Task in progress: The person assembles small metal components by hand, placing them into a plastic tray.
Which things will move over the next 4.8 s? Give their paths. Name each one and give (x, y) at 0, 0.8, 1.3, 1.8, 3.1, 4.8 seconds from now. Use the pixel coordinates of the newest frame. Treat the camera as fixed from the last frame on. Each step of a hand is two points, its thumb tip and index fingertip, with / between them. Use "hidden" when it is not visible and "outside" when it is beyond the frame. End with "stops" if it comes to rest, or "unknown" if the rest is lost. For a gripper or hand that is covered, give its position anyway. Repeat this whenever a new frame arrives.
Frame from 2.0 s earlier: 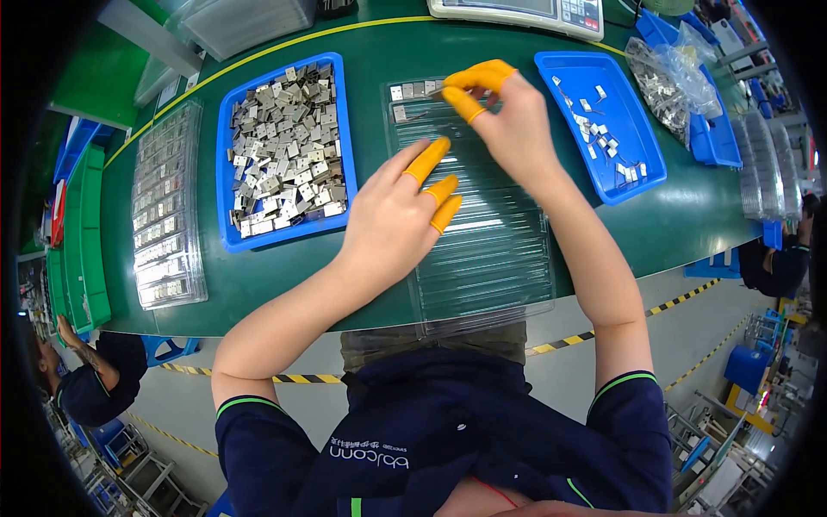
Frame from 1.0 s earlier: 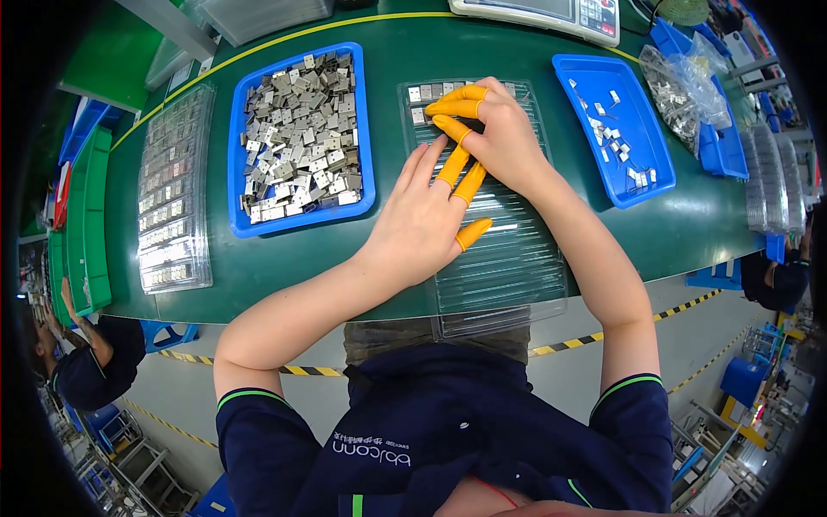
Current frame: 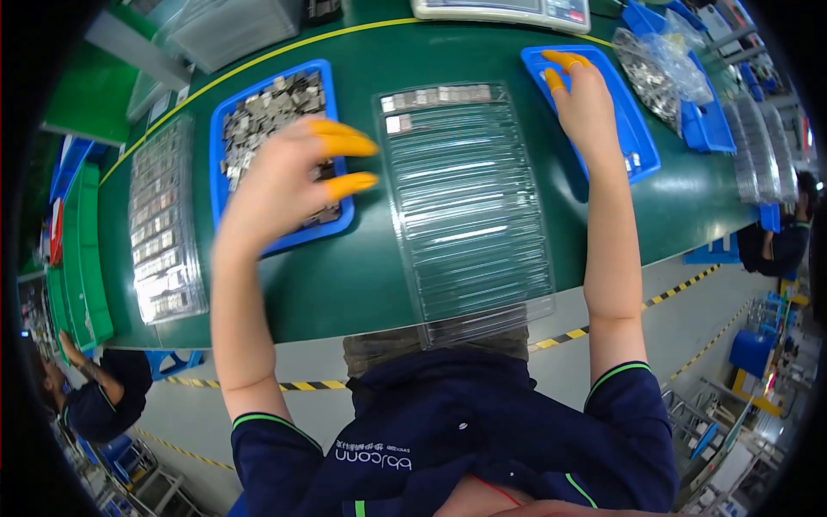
small square metal shell: hidden hidden (306, 164) (398, 142) (403, 137) (423, 178)
small white insert with wire: hidden hidden (558, 70) (430, 117) (415, 131) (427, 175)
left hand: (368, 186)/(366, 152) (309, 208)/(317, 184) (301, 178)/(306, 160) (392, 161)/(387, 138) (400, 154)/(397, 131) (404, 184)/(413, 165)
right hand: (543, 76)/(544, 60) (547, 102)/(548, 91) (556, 76)/(568, 58) (442, 128)/(438, 106) (434, 135)/(422, 114) (430, 190)/(427, 165)

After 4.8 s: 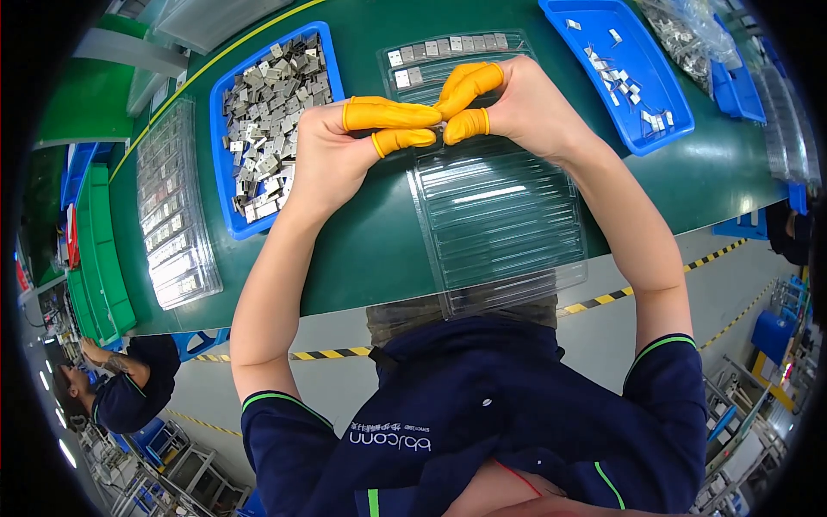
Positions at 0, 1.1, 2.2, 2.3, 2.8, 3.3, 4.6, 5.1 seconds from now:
small square metal shell: (437, 129) (419, 107) (425, 56) (436, 64) (429, 73) stops
small white insert with wire: (442, 127) (421, 107) (427, 56) (439, 64) (432, 72) stops
left hand: (415, 137)/(424, 115) (409, 102)/(411, 106) (386, 92)/(392, 91) (383, 91)/(386, 88) (374, 98)/(372, 84) (299, 79)/(286, 59) (301, 80)/(287, 73) (297, 83)/(286, 75)
right hand: (445, 142)/(441, 116) (440, 105)/(428, 68) (450, 73)/(444, 55) (463, 68)/(455, 51) (480, 50)/(470, 30) (582, 35)/(573, 5) (579, 34)/(570, 15) (581, 37)/(576, 18)

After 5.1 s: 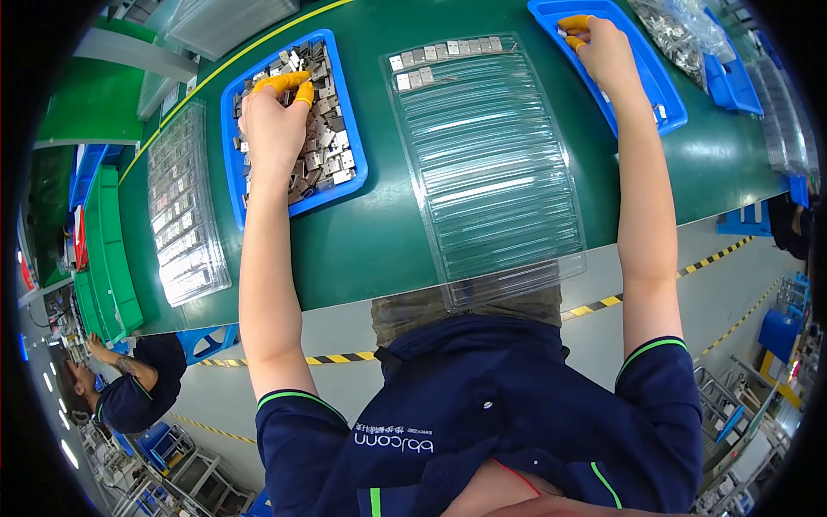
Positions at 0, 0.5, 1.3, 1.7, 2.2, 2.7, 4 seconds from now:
small square metal shell: hidden (302, 61) (347, 72) (390, 72) (400, 92) (409, 101) (402, 83)
small white insert with wire: (562, 32) (560, 33) (564, 34) (502, 34) (421, 85) (416, 101) (412, 86)
left hand: (303, 91)/(293, 83) (292, 77)/(291, 56) (344, 82)/(331, 55) (368, 85)/(372, 63) (384, 97)/(384, 85) (397, 105)/(395, 91) (396, 102)/(393, 90)
right hand: (572, 39)/(566, 21) (564, 39)/(563, 28) (570, 39)/(571, 38) (518, 35)/(509, 26) (438, 89)/(426, 72) (430, 102)/(421, 88) (432, 101)/(420, 84)

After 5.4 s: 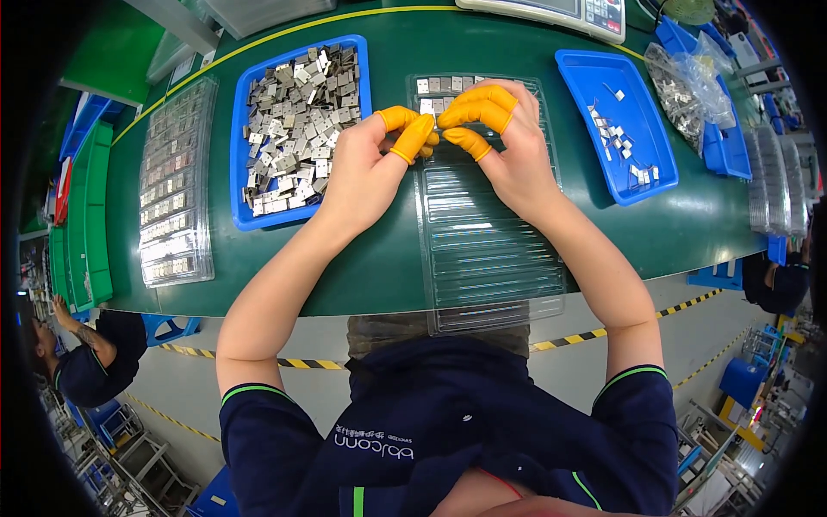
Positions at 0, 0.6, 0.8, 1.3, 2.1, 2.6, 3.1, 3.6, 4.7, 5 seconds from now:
small square metal shell: (435, 127) (459, 103) (459, 87) stops
small white insert with wire: (438, 128) (460, 103) (461, 89) stops
small square metal shell: hidden hidden hidden hidden hidden hidden hidden (310, 88) (404, 112) (420, 126)
small white insert with wire: hidden hidden hidden hidden hidden hidden hidden (570, 92) (462, 80) (447, 108)
left hand: (422, 128)/(426, 131) (427, 135)/(432, 144) (428, 150)/(427, 149) (486, 220)/(499, 194) (463, 195)/(473, 178) (440, 135)/(444, 116) (307, 104)/(308, 90) (302, 98)/(299, 86) (402, 131)/(398, 102) (411, 137)/(407, 116)
right hand: (456, 134)/(453, 119) (485, 116)/(482, 98) (484, 108)/(482, 86) unknown

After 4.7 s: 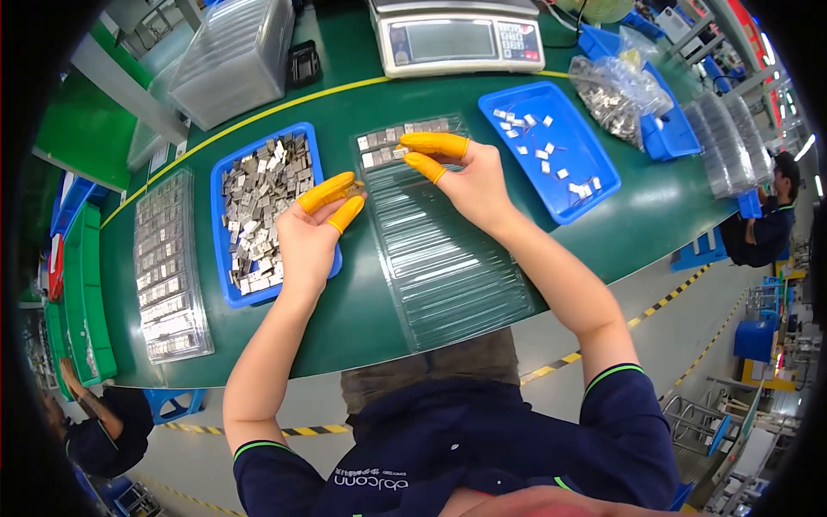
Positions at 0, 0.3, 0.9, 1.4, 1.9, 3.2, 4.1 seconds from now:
small square metal shell: (358, 189) (372, 199) (377, 203) (376, 204) (391, 234) (382, 209) (369, 207)
small white insert with wire: (401, 153) (391, 180) (387, 197) (386, 199) (401, 234) hidden (372, 205)
left hand: (359, 206)/(351, 181) (366, 211)/(361, 192) (370, 217)/(368, 197) (366, 217)/(363, 200) (377, 241)/(379, 223) (371, 213)/(372, 204) (366, 217)/(362, 220)
right hand: (414, 164)/(411, 141) (404, 186)/(398, 164) (403, 203)/(395, 184) (398, 206)/(391, 188) (409, 240)/(392, 218) (407, 186)/(401, 164) (397, 205)/(381, 171)

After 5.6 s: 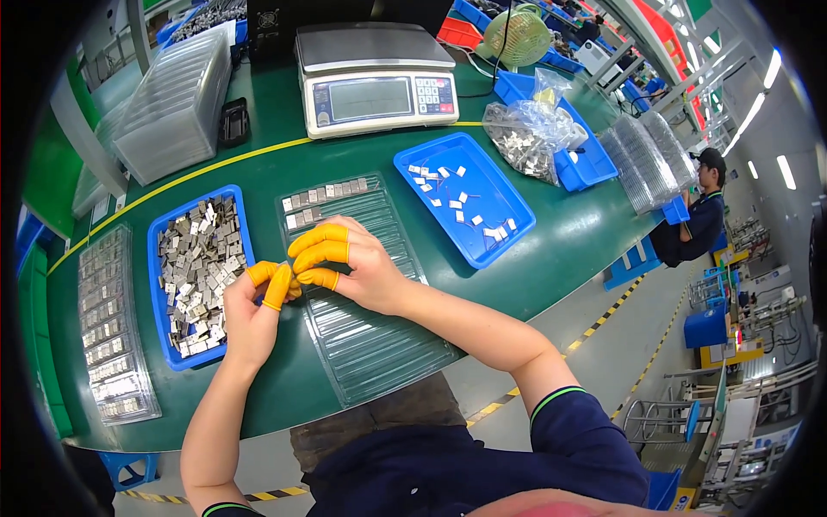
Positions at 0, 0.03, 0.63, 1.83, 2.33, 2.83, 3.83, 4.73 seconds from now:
small square metal shell: (291, 264) (290, 265) (327, 209) (320, 210) (320, 210) (320, 210) (320, 210) hidden
small white insert with wire: (292, 264) (291, 265) (330, 209) (321, 211) (321, 211) (321, 211) (321, 211) hidden
small square metal shell: hidden hidden hidden hidden hidden (211, 233) (285, 263) (297, 272)
small white insert with wire: hidden hidden hidden hidden hidden (438, 164) (353, 206) (301, 239)
left hand: (285, 273)/(290, 278) (286, 274)/(291, 279) (324, 312)/(325, 299) (203, 257)/(203, 239) (201, 242)/(195, 231) (206, 244)/(200, 225) (278, 277)/(275, 253) (283, 284)/(283, 268)
right hand: (308, 283)/(303, 262) (307, 282)/(303, 263) (344, 208)/(340, 198) (432, 183)/(436, 168) (426, 194)/(434, 180) (441, 170)/(442, 159) (349, 214)/(352, 193) (310, 249)/(304, 235)

